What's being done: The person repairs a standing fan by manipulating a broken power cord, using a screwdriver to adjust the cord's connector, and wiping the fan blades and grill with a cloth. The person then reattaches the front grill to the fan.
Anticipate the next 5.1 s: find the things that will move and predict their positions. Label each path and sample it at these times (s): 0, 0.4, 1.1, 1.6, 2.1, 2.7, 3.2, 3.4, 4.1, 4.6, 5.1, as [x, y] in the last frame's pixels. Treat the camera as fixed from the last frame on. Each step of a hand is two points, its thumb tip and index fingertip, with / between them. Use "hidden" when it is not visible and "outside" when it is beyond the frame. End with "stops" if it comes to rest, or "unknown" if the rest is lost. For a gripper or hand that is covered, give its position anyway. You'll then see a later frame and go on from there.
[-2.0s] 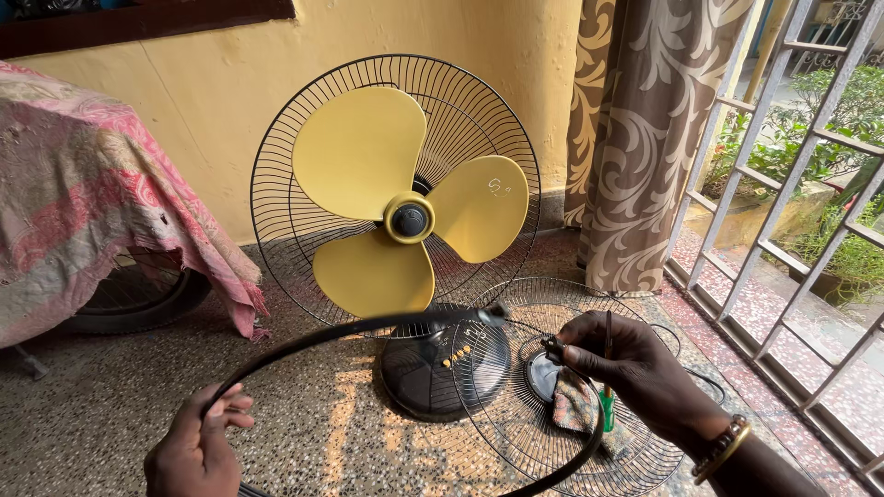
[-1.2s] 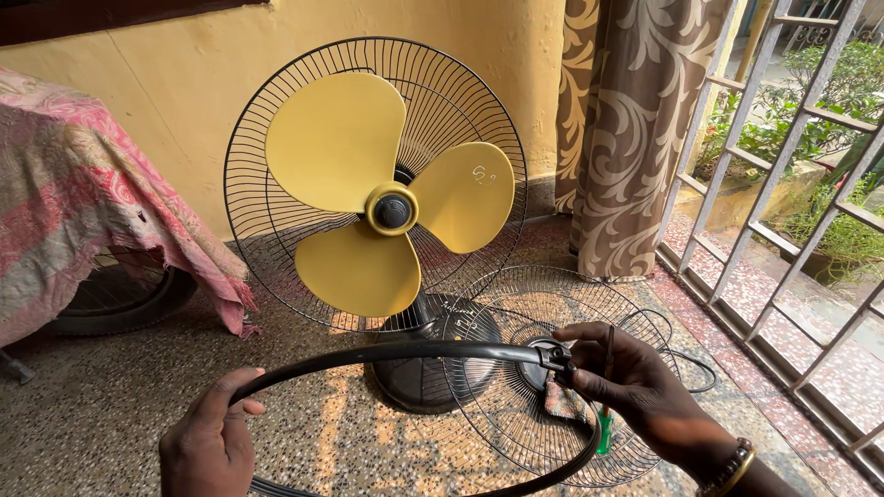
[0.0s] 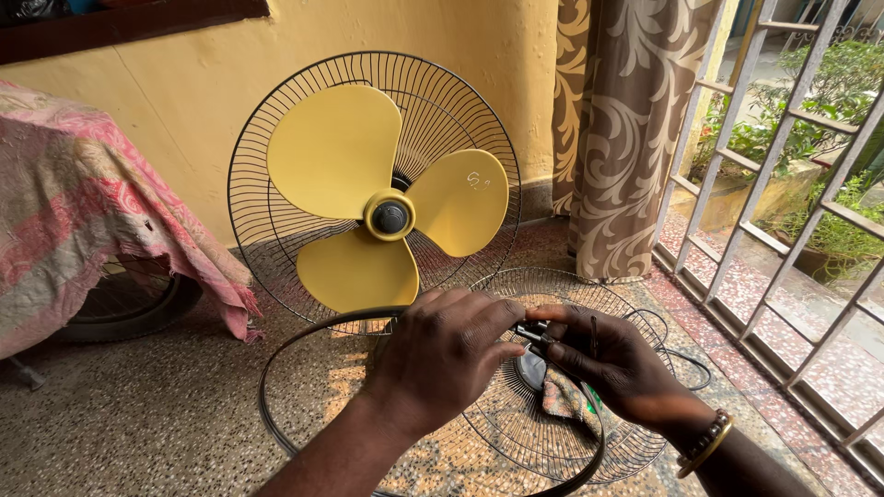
black plastic fan guard ring: [432, 407] [449, 409] [464, 423] [492, 428] [496, 424] [486, 426] [476, 427] [475, 428] [485, 433] [482, 433] [489, 427]
yellow screwdriver with green handle: [594, 369] [603, 383] [611, 376] [600, 379] [576, 378] [576, 372] [578, 376] [571, 378] [575, 381] [585, 379] [587, 381]
left hand: [521, 354]/[518, 311] [534, 373]/[525, 340] [504, 363]/[503, 347] [493, 373]/[490, 354] [522, 369]/[509, 344] [505, 357]/[481, 342] [452, 355]/[460, 335] [466, 338]/[487, 299] [496, 372]/[479, 303] [504, 357]/[476, 338] [510, 364]/[488, 342]
right hand: [552, 351]/[531, 317] [553, 367]/[550, 355] [555, 364]/[547, 357] [534, 368]/[534, 364] [513, 352]/[520, 354] [512, 334]/[519, 339] [510, 353]/[516, 354] [504, 354]/[512, 357] [508, 352]/[517, 360] [520, 346]/[526, 354] [526, 354]/[532, 356]

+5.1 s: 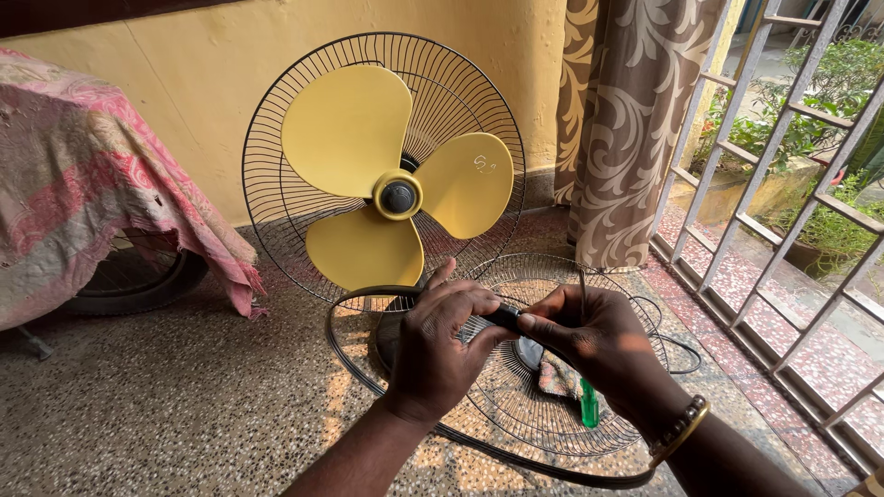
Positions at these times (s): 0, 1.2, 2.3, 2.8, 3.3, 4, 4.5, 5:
black plastic fan guard ring: [492, 388] [486, 384] [459, 386] [460, 367] [471, 364] stops
yellow screwdriver with green handle: [586, 348] [582, 343] [622, 305] [584, 252] [589, 266] stops
left hand: [513, 329]/[493, 308] [504, 325]/[515, 310] [442, 283]/[439, 261] [454, 263]/[450, 245] [457, 266]/[455, 250] stops
right hand: [528, 322]/[533, 325] [526, 321]/[529, 321] [586, 291]/[581, 291] [577, 260]/[570, 249] [582, 273]/[578, 260] stops

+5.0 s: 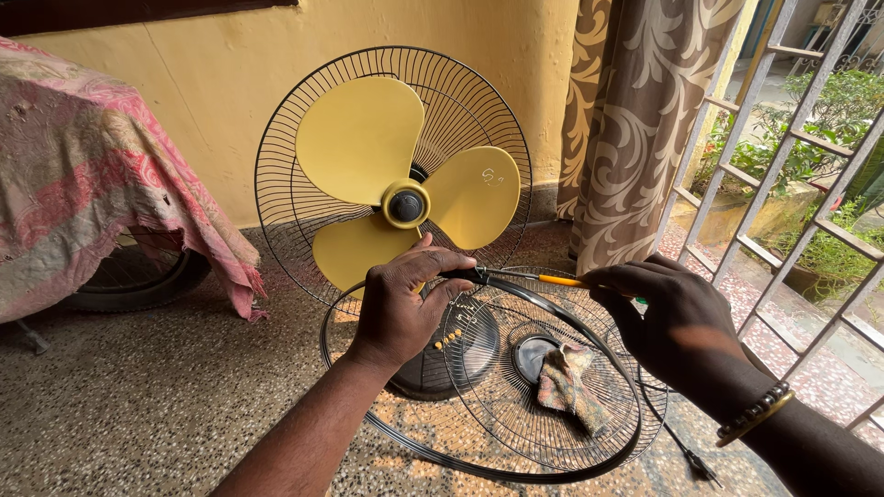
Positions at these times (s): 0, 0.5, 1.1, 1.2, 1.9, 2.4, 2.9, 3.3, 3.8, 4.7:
black plastic fan guard ring: [482, 378] [482, 380] [483, 385] [484, 385] [483, 385] [482, 386] [478, 384] [480, 388] [479, 394] [477, 397]
yellow screwdriver with green handle: [601, 287] [597, 308] [602, 301] [602, 301] [604, 312] [606, 313] [607, 312] [537, 287] [527, 290] [528, 289]
left hand: [469, 281]/[471, 266] [468, 285]/[469, 271] [470, 291]/[472, 277] [473, 293]/[475, 278] [478, 300]/[464, 266] [477, 296]/[472, 270] [472, 296]/[464, 275] [489, 305]/[485, 285] [482, 303]/[488, 293] [488, 308]/[489, 307]
right hand: [595, 296]/[589, 280] [589, 316]/[583, 293] [591, 312]/[591, 296] [596, 313]/[589, 292] [594, 321]/[595, 311] [598, 324]/[591, 303] [578, 315]/[582, 306] [496, 313]/[504, 279] [496, 313]/[504, 303] [498, 315]/[508, 302]

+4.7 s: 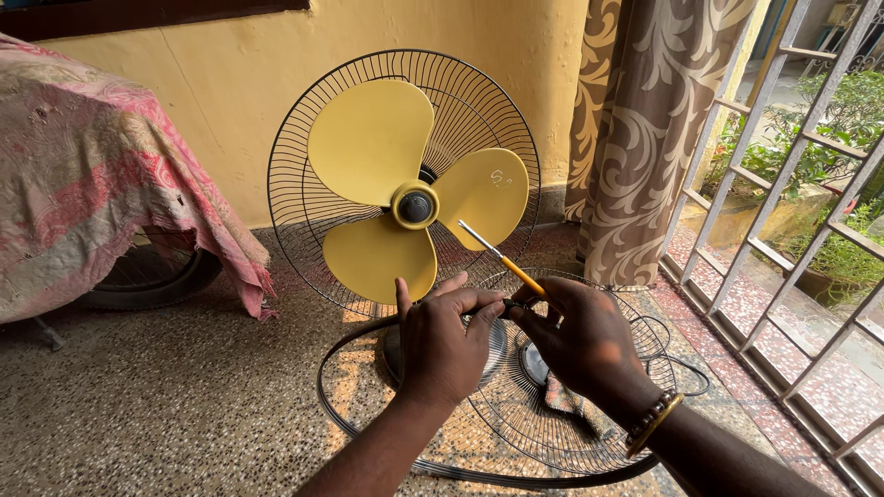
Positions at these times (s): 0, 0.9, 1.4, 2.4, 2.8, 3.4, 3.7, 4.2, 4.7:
black plastic fan guard ring: [489, 396] [495, 391] [489, 388] [473, 388] [468, 381] [468, 385] [467, 386] [468, 387] [474, 392]
yellow screwdriver with green handle: [540, 290] [542, 295] [551, 288] [591, 328] [573, 350] [572, 354] [570, 354] [575, 363] [581, 365]
left hand: [499, 308]/[500, 307] [537, 335]/[501, 286] [501, 312]/[499, 290] [475, 308]/[456, 285] [459, 299]/[441, 277] [465, 302]/[448, 279] [463, 299]/[448, 278] [462, 299]/[447, 277] [448, 295]/[454, 288]
right hand: [510, 315]/[520, 302] [507, 314]/[515, 311] [512, 316]/[517, 307] [588, 359]/[588, 341] [583, 376]/[578, 341] [586, 385]/[576, 347] [597, 387]/[577, 353] [590, 393]/[591, 369] [598, 391]/[599, 367]

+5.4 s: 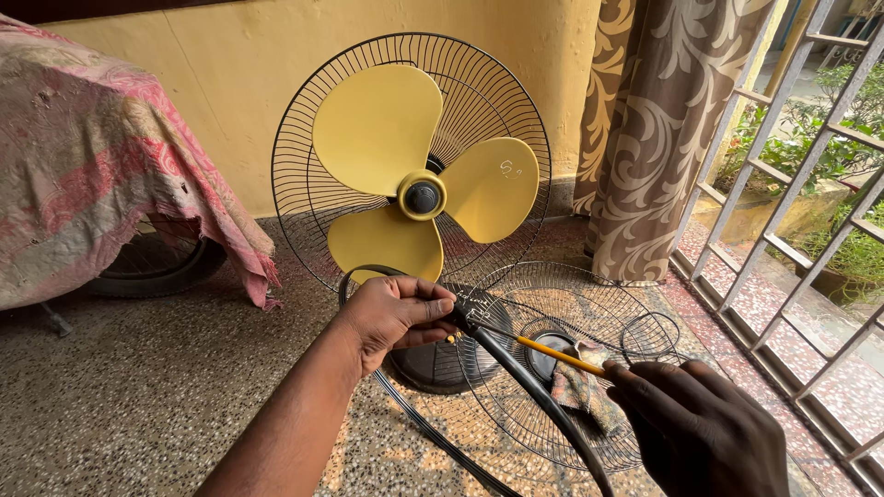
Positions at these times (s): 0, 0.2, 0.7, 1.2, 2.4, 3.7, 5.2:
black plastic fan guard ring: [477, 398] [474, 397] [476, 396] [477, 393] [463, 388] [412, 374] [433, 392]
yellow screwdriver with green handle: [594, 369] [588, 385] [586, 399] [582, 403] [580, 413] [582, 396] [504, 292]
left hand: [447, 303]/[450, 302] [445, 300]/[448, 296] [447, 305]/[451, 299] [451, 307]/[453, 299] [449, 312]/[453, 304] [468, 326]/[467, 301] [485, 325]/[482, 320]
right hand: [616, 395]/[611, 370] [601, 410]/[597, 385] [605, 421]/[603, 398] [608, 417]/[597, 423] [587, 435]/[602, 420] [586, 420]/[591, 398] [498, 335]/[508, 322]

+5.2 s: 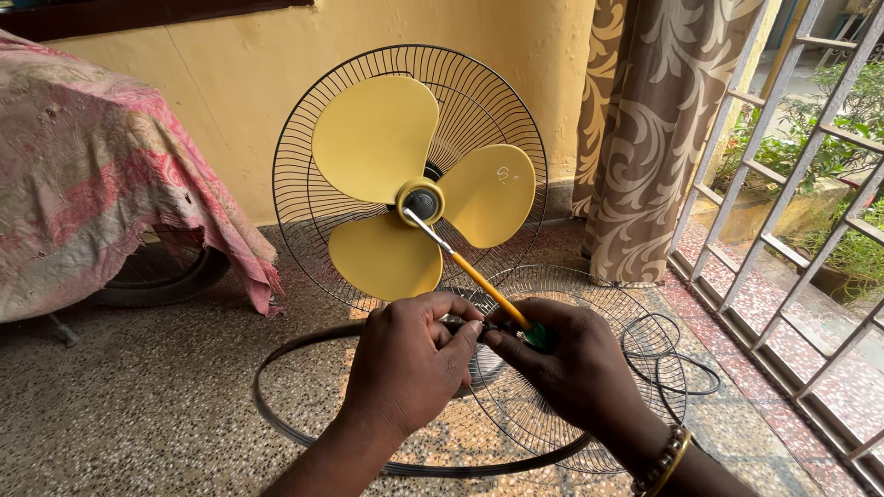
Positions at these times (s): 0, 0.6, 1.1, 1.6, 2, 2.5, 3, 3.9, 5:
black plastic fan guard ring: [428, 398] [428, 406] [430, 407] [429, 408] [430, 408] [435, 406] [436, 406] [439, 404] [455, 395]
yellow screwdriver with green handle: [497, 297] [474, 301] [470, 307] [468, 305] [468, 305] [470, 302] [467, 301] [467, 300] [516, 281]
left hand: [478, 330]/[475, 325] [470, 342]/[460, 337] [467, 352]/[462, 339] [463, 348]/[454, 338] [469, 351]/[459, 336] [463, 345]/[461, 329] [463, 334]/[460, 329] [462, 334]/[459, 325] [449, 292]/[457, 285]
right hand: [491, 340]/[502, 327] [479, 345]/[485, 322] [475, 350]/[485, 326] [471, 351]/[481, 327] [474, 346]/[482, 325] [470, 347]/[483, 328] [473, 343]/[484, 327] [470, 337]/[485, 316] [531, 327]/[529, 308]

